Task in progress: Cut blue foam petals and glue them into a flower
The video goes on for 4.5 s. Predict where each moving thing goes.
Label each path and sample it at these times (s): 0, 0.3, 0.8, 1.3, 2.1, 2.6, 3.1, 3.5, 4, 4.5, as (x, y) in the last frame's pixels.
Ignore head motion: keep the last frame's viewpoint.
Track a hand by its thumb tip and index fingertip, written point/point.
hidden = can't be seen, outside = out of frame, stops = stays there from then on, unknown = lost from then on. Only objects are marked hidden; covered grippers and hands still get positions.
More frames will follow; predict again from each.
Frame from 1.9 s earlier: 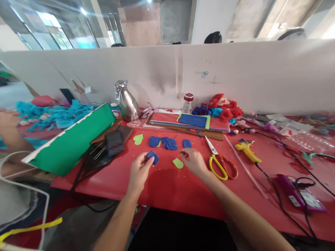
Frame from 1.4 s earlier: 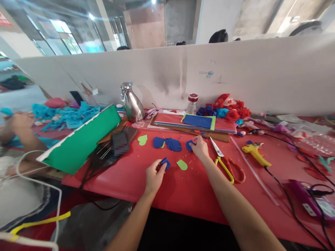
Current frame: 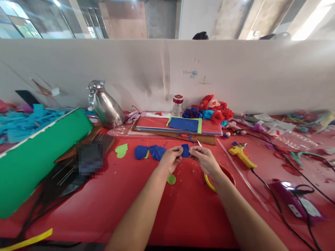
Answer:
left hand: (187, 148)/(182, 151) (187, 150)/(182, 150) (189, 149)/(183, 148) (191, 149)/(189, 147) (185, 150)/(188, 153) stops

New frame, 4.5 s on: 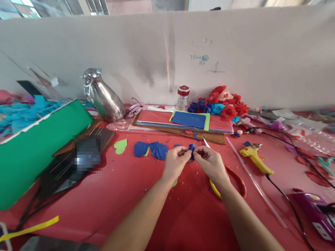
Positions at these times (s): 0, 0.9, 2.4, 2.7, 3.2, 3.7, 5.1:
left hand: (194, 151)/(192, 153) (192, 150)/(193, 155) (192, 151)/(190, 153) (193, 156)/(187, 149) (190, 155)/(187, 150) (201, 173)/(202, 173) outside
right hand: (193, 153)/(193, 155) (194, 154)/(195, 153) (194, 152)/(194, 155) (193, 151)/(193, 154) (196, 150)/(195, 153) (197, 151)/(195, 150) (172, 181)/(172, 172)

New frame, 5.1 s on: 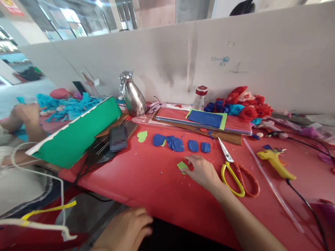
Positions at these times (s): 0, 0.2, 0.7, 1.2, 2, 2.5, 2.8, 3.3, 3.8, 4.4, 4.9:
left hand: (144, 229)/(149, 228) (170, 162)/(170, 161) (174, 144)/(176, 138) (182, 145)/(185, 145) (184, 160)/(189, 160) (180, 138)/(183, 139) (190, 144)/(191, 139) (192, 144)/(193, 143) (197, 143)/(192, 143) (194, 140)/(187, 143) (188, 142)/(187, 137)
right hand: (184, 169)/(185, 162) (188, 168)/(188, 164) (187, 167)/(188, 166) (189, 165)/(188, 165) (193, 164)/(191, 162) (212, 151)/(209, 151) (199, 155)/(196, 153) (199, 150)/(201, 144) (200, 146)/(200, 151) (203, 146)/(200, 149) (205, 146)/(205, 144)

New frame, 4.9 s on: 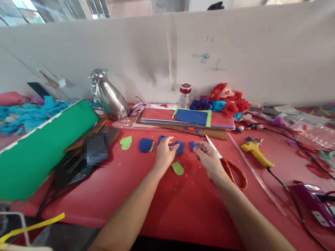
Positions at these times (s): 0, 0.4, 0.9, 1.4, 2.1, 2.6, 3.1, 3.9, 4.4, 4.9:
scissors with yellow and red handles: (224, 162) (224, 162) (224, 162) (224, 162) (224, 162) (224, 162) (224, 162) (231, 170) (242, 169) (242, 169)
left hand: (177, 145)/(175, 140) (148, 135)/(149, 133) (167, 147)/(160, 136) (165, 147)/(163, 141) (157, 138)/(157, 132) (167, 143)/(167, 140) (168, 139)/(171, 139) (174, 143)/(175, 144) (165, 138)/(168, 127) (169, 140)/(175, 135)
right hand: (194, 147)/(193, 144) (179, 162)/(175, 155) (177, 168)/(174, 164) (176, 168)/(173, 163) (178, 165)/(177, 161) (178, 166)/(176, 162) (207, 150)/(205, 152) (238, 188)/(235, 175) (213, 144)/(211, 145) (210, 139)/(205, 140)

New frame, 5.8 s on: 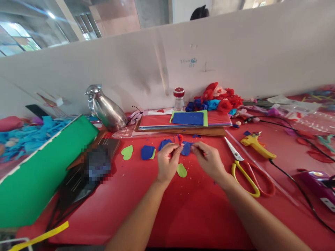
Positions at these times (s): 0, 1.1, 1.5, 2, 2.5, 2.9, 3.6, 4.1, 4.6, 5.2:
red flower bud on wire stem: (180, 139) (190, 143) (188, 145) (191, 145) (191, 145) (191, 146) (190, 149) stops
left hand: (182, 147)/(184, 149) (188, 150)/(188, 149) (188, 150)/(183, 151) (189, 150)/(183, 151) (190, 150)/(187, 153) (189, 152)/(188, 155) (187, 150)/(187, 152) (187, 150)/(188, 151) (187, 149)/(187, 151) (189, 152)/(188, 153)
right hand: (192, 148)/(190, 151) (190, 149)/(190, 151) (190, 151)/(190, 152) (189, 151)/(189, 152) (190, 151)/(192, 151) (191, 152)/(191, 152) (188, 153)/(190, 151) (195, 150)/(198, 147) (192, 152)/(196, 149) (189, 154)/(193, 153)

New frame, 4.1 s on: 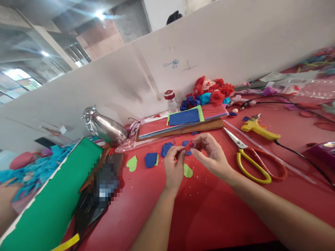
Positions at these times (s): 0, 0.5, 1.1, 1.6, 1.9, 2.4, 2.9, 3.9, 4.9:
red flower bud on wire stem: (188, 147) (188, 148) (189, 149) (186, 147) (185, 145) (188, 145) (185, 144) (180, 139) (169, 136)
left hand: (186, 150)/(187, 150) (186, 149)/(187, 151) (188, 152)/(188, 153) (187, 150)/(189, 151) (186, 149)/(187, 153) (188, 150)/(188, 148) (186, 149)/(188, 149) (184, 148)/(184, 149) (173, 144)/(171, 147)
right hand: (192, 149)/(195, 145) (190, 152)/(193, 148) (188, 153)/(192, 152) (187, 152)/(189, 150) (188, 152)/(187, 150) (188, 151)/(191, 152) (192, 149)/(192, 152) (185, 154)/(183, 160) (250, 127)/(255, 122)

